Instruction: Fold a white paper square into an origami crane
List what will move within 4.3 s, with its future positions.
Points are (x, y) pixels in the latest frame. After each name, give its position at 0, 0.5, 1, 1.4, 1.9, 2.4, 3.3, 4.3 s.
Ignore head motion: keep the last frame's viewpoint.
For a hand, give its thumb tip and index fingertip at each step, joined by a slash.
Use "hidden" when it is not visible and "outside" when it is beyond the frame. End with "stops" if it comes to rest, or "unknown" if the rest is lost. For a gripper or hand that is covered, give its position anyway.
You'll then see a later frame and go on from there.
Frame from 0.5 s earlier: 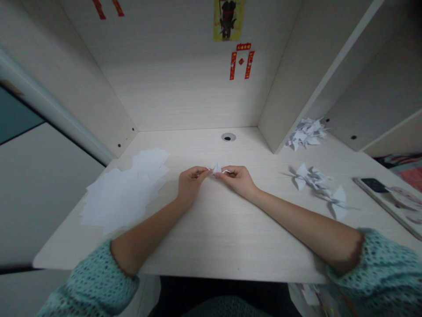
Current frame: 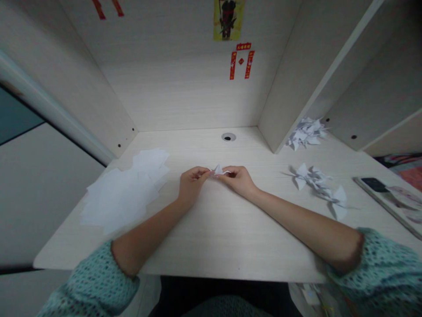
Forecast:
left hand: (213, 172)/(212, 174) (212, 171)/(211, 173) (210, 169)/(210, 170) (208, 168)/(209, 169) (207, 167)/(208, 165) (210, 170)/(212, 171) (208, 169)/(210, 173) (214, 174)/(215, 178)
right hand: (215, 176)/(215, 175) (216, 174)/(216, 177) (216, 174)/(219, 179) (216, 175)/(219, 179) (216, 174)/(220, 179) (216, 174)/(217, 179) (222, 165)/(217, 176) (220, 173)/(218, 173)

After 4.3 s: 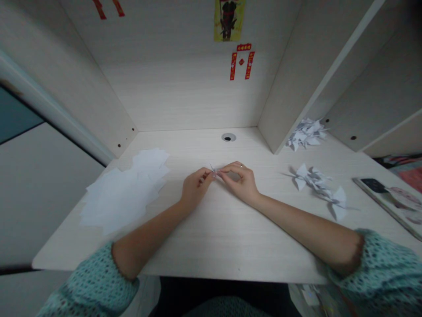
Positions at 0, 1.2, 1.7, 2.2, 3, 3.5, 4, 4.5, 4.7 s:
white paper crane: (216, 173) (217, 179) (216, 173) (216, 173) (214, 177) (215, 178) stops
right hand: (220, 173)/(219, 174) (218, 173)/(222, 184) (223, 168)/(225, 183) (222, 169)/(225, 182) (218, 174)/(221, 182) (220, 173)/(222, 184) (219, 176)/(224, 188) (220, 176)/(224, 187) (220, 173)/(221, 183)

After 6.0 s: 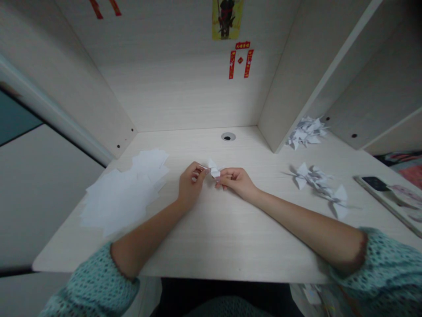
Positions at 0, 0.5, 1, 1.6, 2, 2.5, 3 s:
white paper crane: (214, 172) (214, 173) (211, 170) (217, 173) (221, 177) stops
left hand: (208, 170)/(207, 173) (209, 171)/(207, 174) (206, 168)/(205, 173) (211, 172)/(210, 177) (215, 176)/(213, 180) stops
right hand: (215, 180)/(215, 181) (213, 183)/(215, 189) (221, 174)/(216, 181) (220, 173)/(215, 166) (223, 172)/(217, 171) (225, 173)/(222, 178) (222, 174)/(216, 167)

